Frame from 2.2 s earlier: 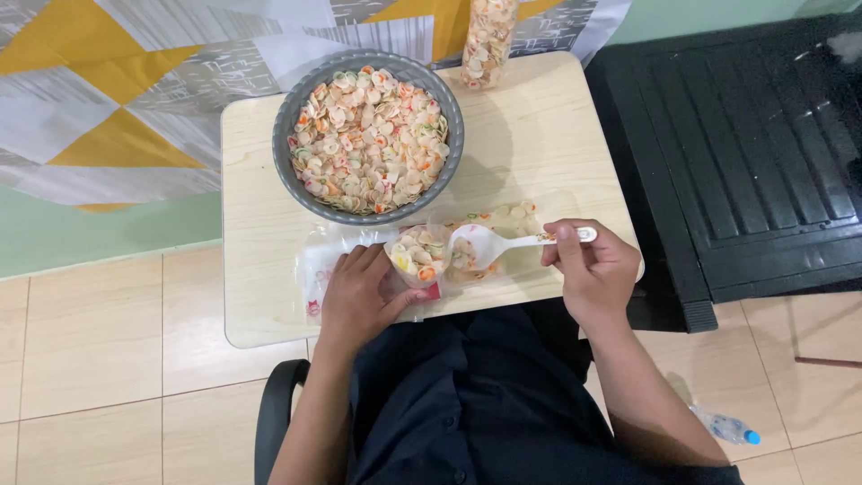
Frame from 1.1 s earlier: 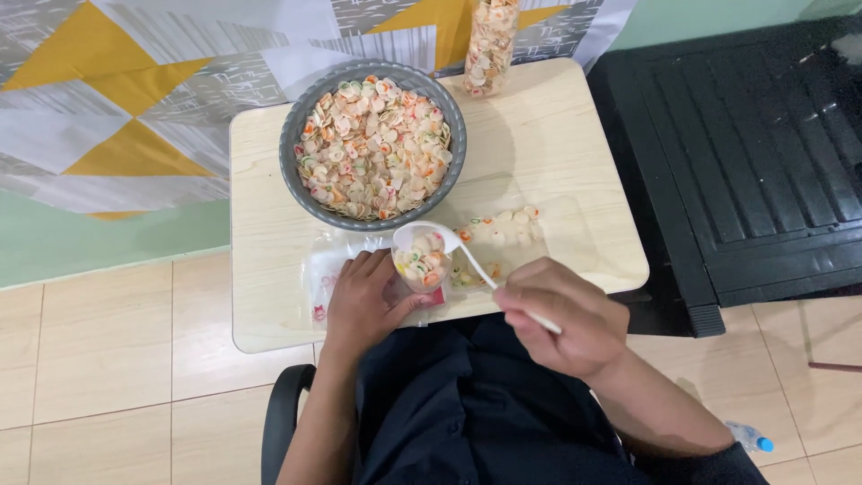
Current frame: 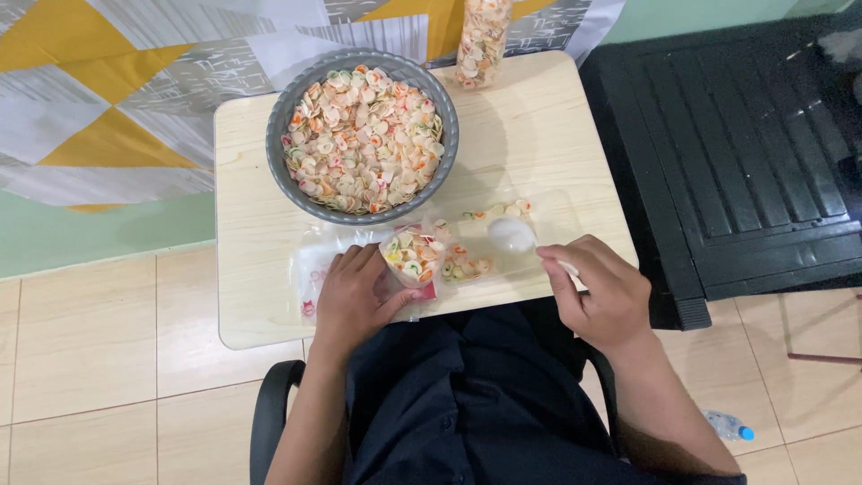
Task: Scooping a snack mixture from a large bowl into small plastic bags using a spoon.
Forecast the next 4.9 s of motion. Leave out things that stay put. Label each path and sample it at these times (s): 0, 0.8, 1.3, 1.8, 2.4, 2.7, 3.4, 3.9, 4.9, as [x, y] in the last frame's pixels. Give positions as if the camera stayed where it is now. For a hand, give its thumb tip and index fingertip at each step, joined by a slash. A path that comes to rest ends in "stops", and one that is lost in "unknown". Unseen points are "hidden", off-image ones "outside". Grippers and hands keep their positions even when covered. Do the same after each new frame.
white plastic spoon: [532, 248] [491, 233] [498, 251] [519, 230] [462, 254] [501, 246] [539, 238] [537, 243] [694, 271]
clear plastic tray: [490, 242] [490, 242] [490, 242] [490, 242] [490, 242] [490, 242] [490, 242] [490, 242] [510, 239]
right hand: [545, 257]/[534, 253] [502, 244]/[497, 244] [531, 233]/[521, 242] [578, 204]/[558, 214] [504, 294]/[486, 285] [573, 318]/[545, 296] [545, 276]/[533, 271] [548, 288]/[540, 284] [583, 205]/[601, 230]

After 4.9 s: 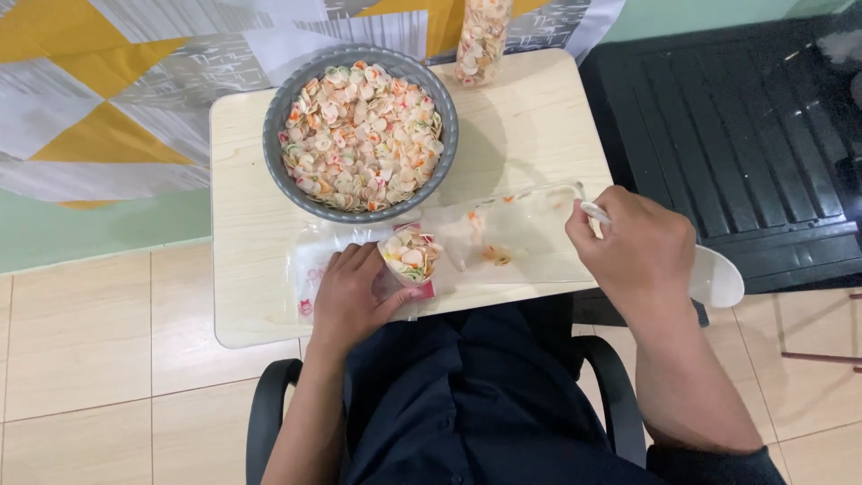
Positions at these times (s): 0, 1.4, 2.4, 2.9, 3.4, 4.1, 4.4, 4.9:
white plastic spoon: [695, 269] [486, 250] [514, 225] [533, 223] [482, 250] [507, 237] [503, 237] [509, 223]
right hand: [584, 202]/[602, 228] [499, 239]/[496, 257] [572, 223]/[547, 231] [563, 260]/[549, 248] [490, 277]/[483, 268] [542, 213]/[525, 225] [534, 211]/[522, 222] [569, 220]/[547, 228]

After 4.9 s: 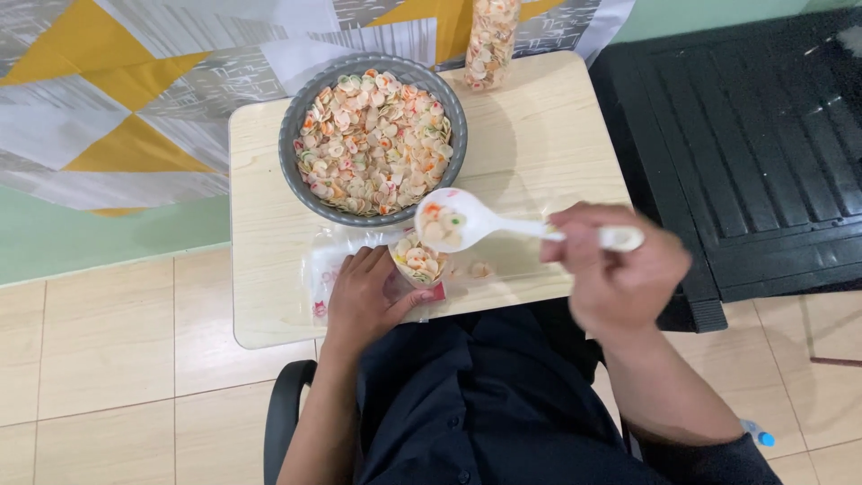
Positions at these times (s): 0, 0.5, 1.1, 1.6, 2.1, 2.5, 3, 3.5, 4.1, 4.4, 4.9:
white plastic spoon: [516, 226] [478, 246] [481, 247] [486, 252] [522, 267] [493, 247] [490, 280] [509, 255] [526, 221] [471, 254] [498, 247]
right hand: [575, 222]/[554, 230] [511, 300]/[500, 283] [491, 278]/[479, 273] [495, 284]/[488, 277] [530, 259]/[532, 267] [505, 256]/[497, 254] [499, 280]/[500, 285] [542, 227]/[524, 246] [587, 204]/[559, 215] [508, 295]/[487, 277] [508, 287]/[502, 276]

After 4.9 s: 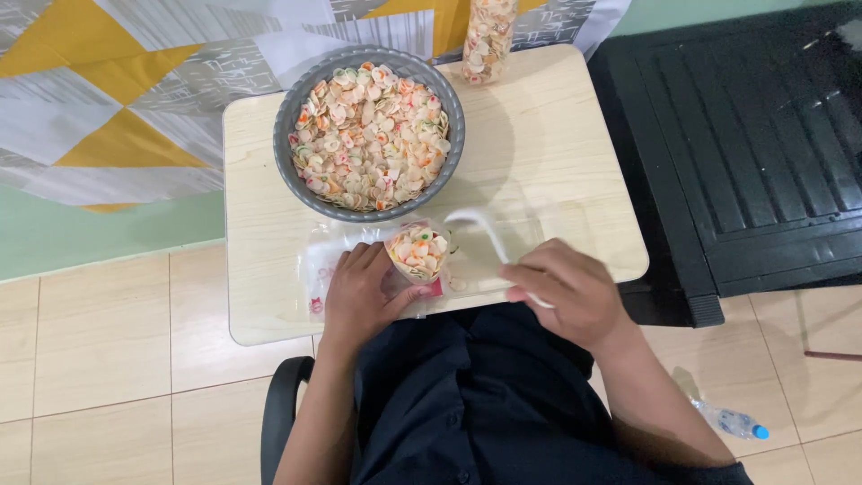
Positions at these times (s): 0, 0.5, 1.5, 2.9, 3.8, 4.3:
white plastic spoon: [496, 242] [491, 247] [495, 266] [551, 237] [676, 152] [608, 160]
clear plastic tray: [493, 251] [493, 251] [493, 251] [493, 251] [512, 225] [495, 235]
right hand: [506, 283]/[500, 272] [498, 265]/[491, 254] [509, 248]/[505, 264] [633, 336]/[594, 288] [565, 184]/[574, 199] [532, 195]/[531, 197]

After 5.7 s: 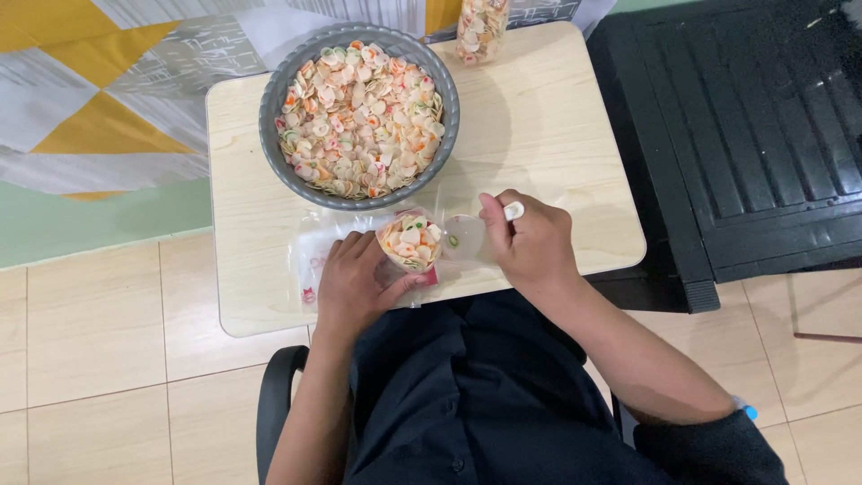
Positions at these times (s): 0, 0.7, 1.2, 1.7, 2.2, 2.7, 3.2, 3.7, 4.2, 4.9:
white plastic spoon: [480, 229] [476, 233] [504, 216] [519, 200] [567, 204] [470, 237] [501, 213] [493, 227] [519, 211] [536, 190]
left hand: [431, 279]/[396, 255] [429, 277]/[394, 252] [430, 277]/[392, 255] [430, 277]/[395, 251] [426, 278]/[395, 236] [432, 276]/[393, 257] [430, 277]/[392, 254] stops
right hand: [484, 197]/[497, 230] [473, 230]/[481, 236] [526, 173]/[515, 203] [575, 171]/[555, 200] [624, 209]/[600, 220] [472, 216]/[488, 238] [516, 178]/[513, 204] [497, 243]/[493, 237] [539, 178]/[559, 180] [406, 223]/[406, 216]

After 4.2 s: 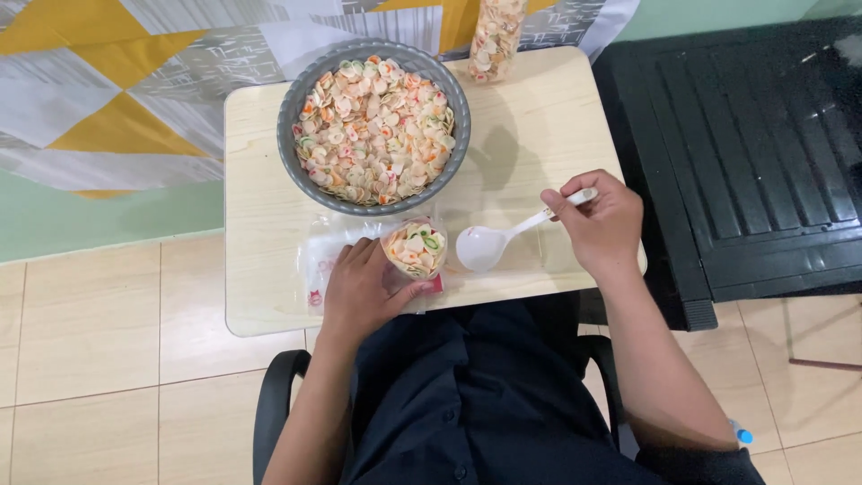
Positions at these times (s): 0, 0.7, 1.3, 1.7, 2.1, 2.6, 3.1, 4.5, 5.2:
white plastic spoon: [525, 225] [544, 204] [544, 204] [544, 204] [544, 204] [544, 204] [544, 204] [544, 204] [509, 200]
small clear plastic bag of snacks: [415, 251] [412, 254] [417, 249] [419, 251] [406, 253] [477, 171] [589, 55] hidden outside
left hand: [434, 285]/[397, 259] [433, 288]/[394, 259] [400, 281]/[389, 241] [416, 277]/[408, 253] [383, 260]/[383, 267] [433, 113]/[418, 127] outside/[574, 14] unknown
right hand: [546, 194]/[565, 196] [417, 230]/[417, 224] [426, 217]/[428, 228] [424, 217]/[424, 228] [412, 220]/[419, 237] [495, 119]/[507, 151] [628, 24]/[623, 47] outside/[590, 41] [547, 178]/[552, 158]

